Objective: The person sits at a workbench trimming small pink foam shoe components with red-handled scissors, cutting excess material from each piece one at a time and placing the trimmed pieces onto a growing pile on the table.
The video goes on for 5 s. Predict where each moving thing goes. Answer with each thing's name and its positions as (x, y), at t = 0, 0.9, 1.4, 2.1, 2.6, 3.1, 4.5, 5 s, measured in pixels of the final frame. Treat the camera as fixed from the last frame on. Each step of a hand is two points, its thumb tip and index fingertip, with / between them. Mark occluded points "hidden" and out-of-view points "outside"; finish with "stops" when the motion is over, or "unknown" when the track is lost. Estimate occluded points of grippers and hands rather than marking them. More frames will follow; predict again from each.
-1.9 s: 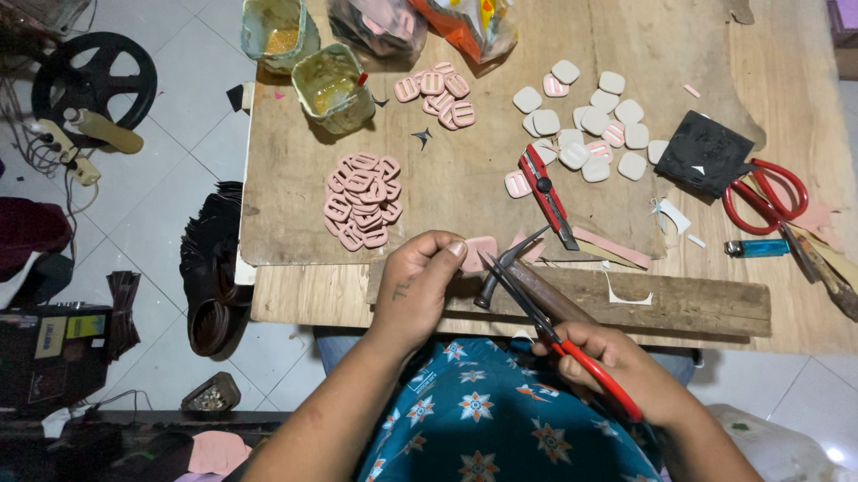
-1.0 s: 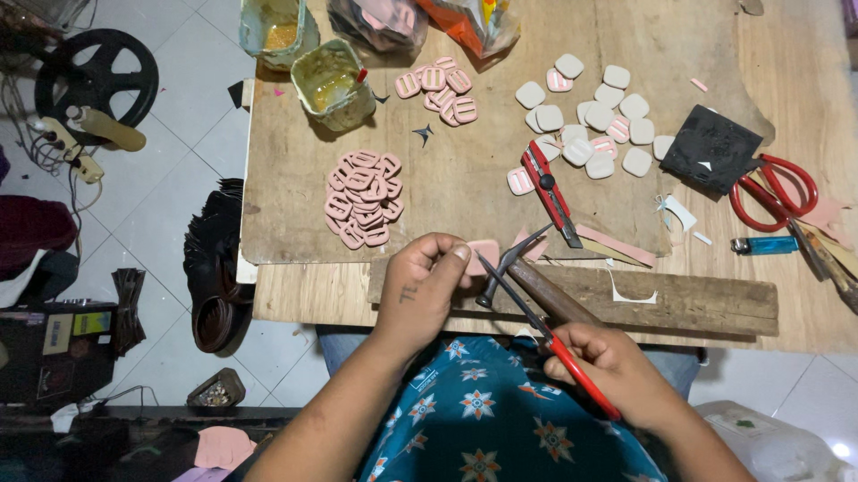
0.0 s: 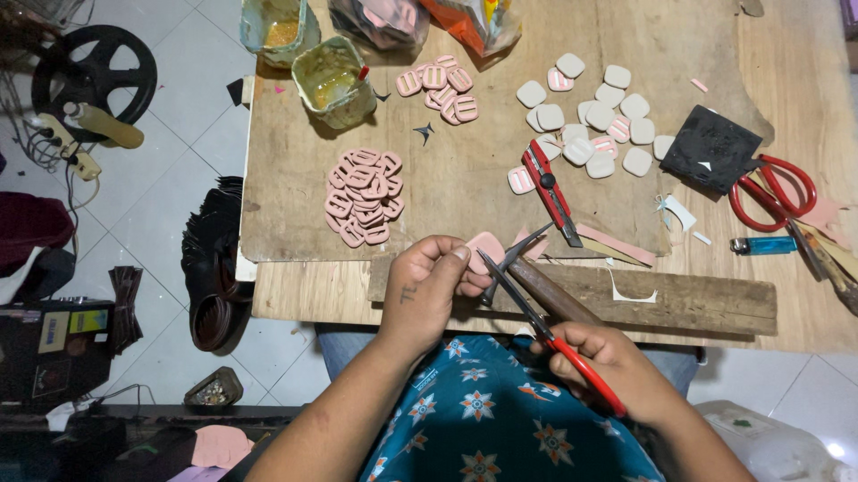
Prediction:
red-handled scissors: (548, 336) (548, 338) (553, 332) (552, 336) (549, 336) (630, 253) (639, 253) (639, 253)
wooden-handled hammer: (536, 283) (536, 283) (536, 283) (536, 283) (536, 283) (536, 283) (551, 340) (574, 359)
pink square buckle piece: (485, 250) (486, 251) (484, 243) (487, 256) (479, 260) (461, 254) (499, 272) (515, 312)
left hand: (462, 249)/(475, 256) (467, 254)/(474, 255) (474, 252)/(476, 238) (463, 243)/(477, 261) (460, 248)/(472, 263) (455, 262)/(451, 241) (493, 283)/(492, 277) (498, 306)/(505, 302)
right hand: (548, 358)/(535, 354) (547, 364)/(543, 360) (555, 365)/(547, 352) (554, 366)/(539, 353) (546, 366)/(556, 367) (626, 293)/(659, 273) (547, 346)/(540, 314) (540, 361)/(545, 336)

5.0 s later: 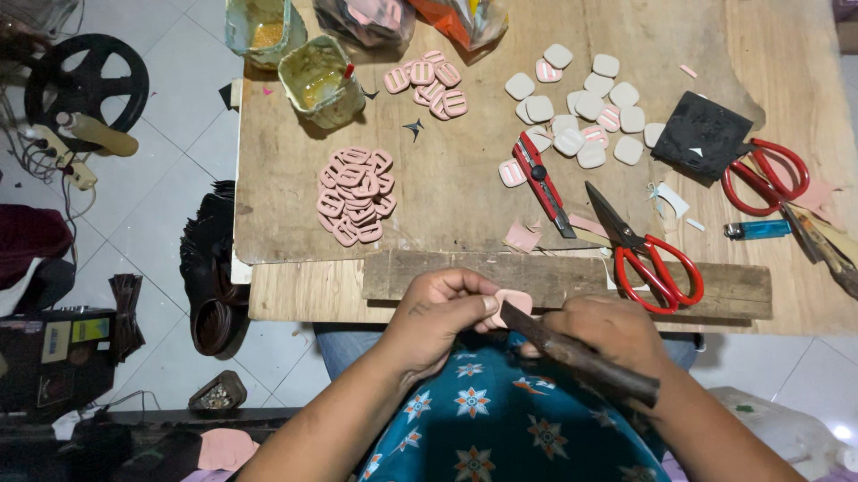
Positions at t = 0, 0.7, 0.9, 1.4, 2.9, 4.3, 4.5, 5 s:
wooden-handled hammer: (570, 349) (595, 297) (597, 295) (546, 346) (537, 286) (555, 287) (555, 277) (538, 289)
pink square buckle piece: (511, 305) (520, 285) (524, 292) (502, 276) (486, 269) (498, 278) stops
left hand: (493, 300)/(500, 295) (514, 300)/(516, 292) (508, 300)/(513, 282) (494, 285)/(492, 280) (480, 297)/(480, 285) (497, 300)/(497, 285) stops
right hand: (537, 353)/(541, 328) (544, 306)/(542, 290) (547, 304)/(546, 292) (516, 353)/(522, 324) (521, 304)/(516, 277) (547, 308)/(542, 279) (545, 298)/(543, 279) (541, 312)/(523, 265)

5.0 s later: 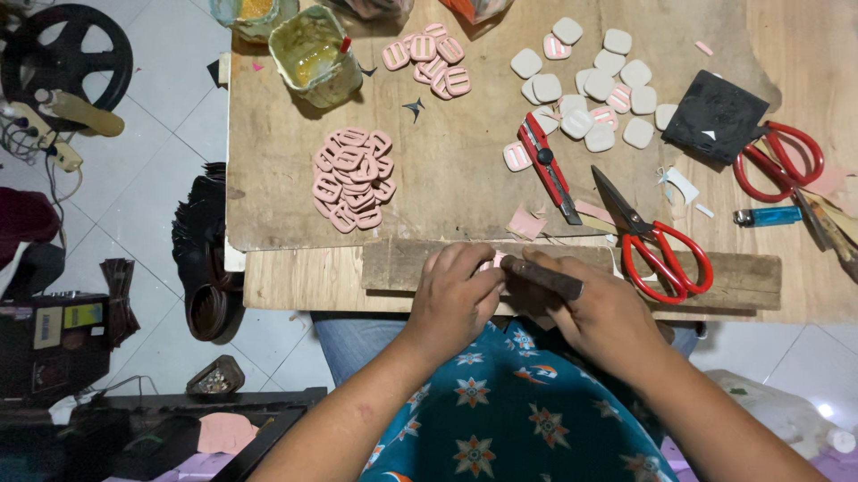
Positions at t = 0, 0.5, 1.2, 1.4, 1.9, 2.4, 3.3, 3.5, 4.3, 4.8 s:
wooden-handled hammer: (542, 277) (564, 280) (574, 326) (559, 333) (569, 317) (550, 332) (549, 328) (561, 312) (551, 318) (532, 336)
pink square buckle piece: (497, 260) (497, 265) (499, 257) (497, 258) (512, 274) (501, 260) (501, 273) (501, 275) (488, 279) (482, 281)
left hand: (497, 288)/(498, 274) (494, 280)/(491, 254) (492, 270)/(500, 240) (491, 263)/(501, 243) (501, 278)/(520, 268) (491, 262)/(501, 248) (486, 278)/(499, 262) (487, 280)/(500, 268) (480, 286)/(492, 266) (484, 288)/(493, 281)
right hand: (544, 301)/(527, 253) (556, 304)/(548, 268) (558, 329)/(560, 296) (547, 331)/(546, 294) (542, 328)/(540, 303) (540, 337)/(534, 296) (529, 332)/(524, 309) (524, 320)/(528, 297) (519, 325)/(529, 307) (518, 342)/(520, 315)

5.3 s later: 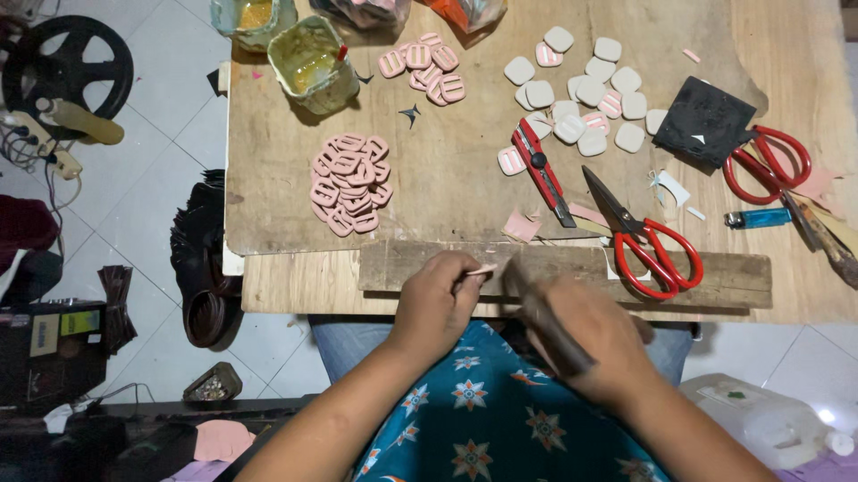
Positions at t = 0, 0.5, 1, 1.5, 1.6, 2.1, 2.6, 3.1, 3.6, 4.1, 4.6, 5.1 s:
wooden-handled hammer: (544, 321) (543, 272) (546, 285) (524, 304) (538, 296) (526, 277) (520, 280) (526, 268) (527, 270) (525, 270) (519, 273) (511, 277)
pink square buckle piece: (480, 270) (483, 266) (484, 267) (486, 269) (485, 267) (483, 270) (484, 265) (480, 273) (469, 246) (343, 153) hidden hidden
left hand: (478, 277)/(476, 266) (476, 288)/(473, 277) (472, 288)/(470, 281) (471, 287)/(471, 282) (472, 287)/(471, 281) (478, 292)/(479, 286) (475, 295)/(479, 285) (487, 297)/(479, 285) (460, 254)/(461, 250) (339, 152)/(339, 141) (461, 102)/(461, 84) (458, 116)/(455, 82)
right hand: (532, 327)/(537, 304) (526, 293)/(526, 259) (531, 310)/(522, 276) (526, 325)/(505, 291) (526, 316)/(515, 279) (515, 295)/(507, 261) (508, 300)/(498, 267) (510, 284)/(504, 256) (534, 291)/(533, 244) (530, 289)/(532, 244) (519, 297)/(515, 250) (512, 297)/(505, 262)

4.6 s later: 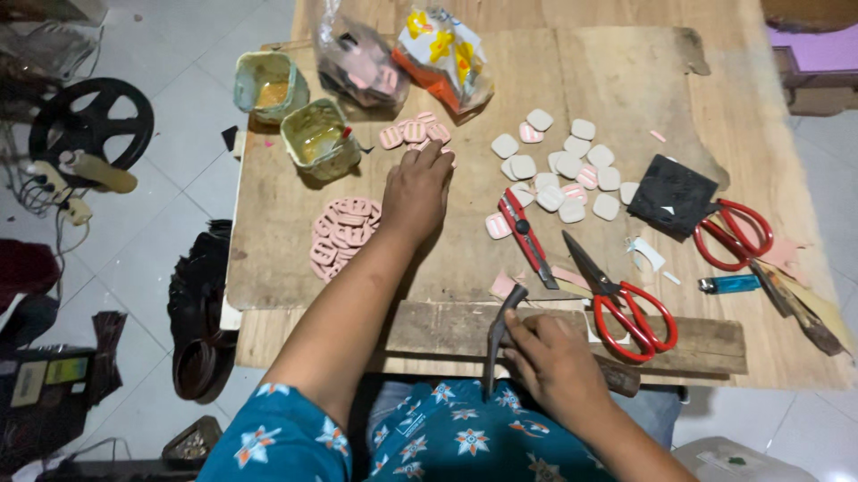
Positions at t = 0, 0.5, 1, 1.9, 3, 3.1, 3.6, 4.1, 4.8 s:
red-handled scissors: (606, 287) (606, 287) (603, 287) (552, 375) (544, 377) stops
wooden-handled hammer: (507, 332) (500, 336) (533, 345) stops
pink square buckle piece: hidden (449, 181) (463, 270) (478, 290) (470, 278) (472, 278) (472, 292) (468, 297) (463, 279)
left hand: (453, 171)/(453, 155) (450, 183)/(447, 154) (454, 277)/(456, 256) (460, 280)/(466, 288) (465, 292)/(467, 263) (468, 286)/(473, 274) (453, 277)/(464, 291) (451, 280)/(465, 299) (453, 285)/(451, 273)
right hand: (507, 356)/(503, 309) (500, 356)/(494, 321) (609, 312)/(629, 282) (561, 401)/(533, 385) (545, 408)/(535, 393) (548, 401)/(531, 390) (546, 407)/(529, 386) (538, 405)/(532, 400) (542, 409)/(534, 397)

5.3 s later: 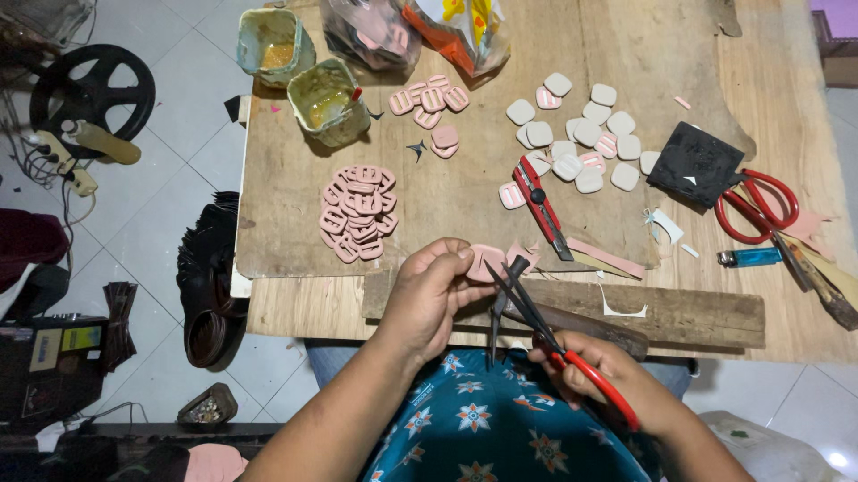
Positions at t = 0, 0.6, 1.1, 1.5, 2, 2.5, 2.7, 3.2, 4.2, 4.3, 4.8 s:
red-handled scissors: (555, 347) (548, 341) (551, 348) (550, 348) (545, 342) (547, 341) (549, 340) (629, 263) stops
wooden-handled hammer: (546, 316) (546, 316) (546, 316) (546, 316) (546, 316) (546, 316) (546, 316) (546, 316) (545, 347) (535, 353) (557, 360)
pink square buckle piece: (485, 262) (484, 265) (483, 254) (483, 261) (482, 267) (482, 269) (482, 270) (467, 267) (489, 280) (493, 282) (506, 315)
left hand: (466, 252)/(470, 260) (467, 257)/(477, 264) (476, 260)/(476, 249) (463, 249)/(474, 260) (464, 254)/(473, 273) (464, 257)/(475, 278) (463, 255)/(475, 268) (460, 279)/(454, 255) (481, 289)/(480, 279) (483, 294)/(486, 288) (485, 313)/(489, 306)
right hand: (560, 370)/(534, 361) (549, 369)/(545, 364) (552, 379)/(539, 364) (551, 378)/(541, 364) (539, 378)/(561, 358) (541, 377)/(565, 361) (545, 383)/(564, 353) (629, 296)/(656, 285) (537, 348)/(541, 337) (531, 359)/(527, 323) (524, 366)/(537, 343)

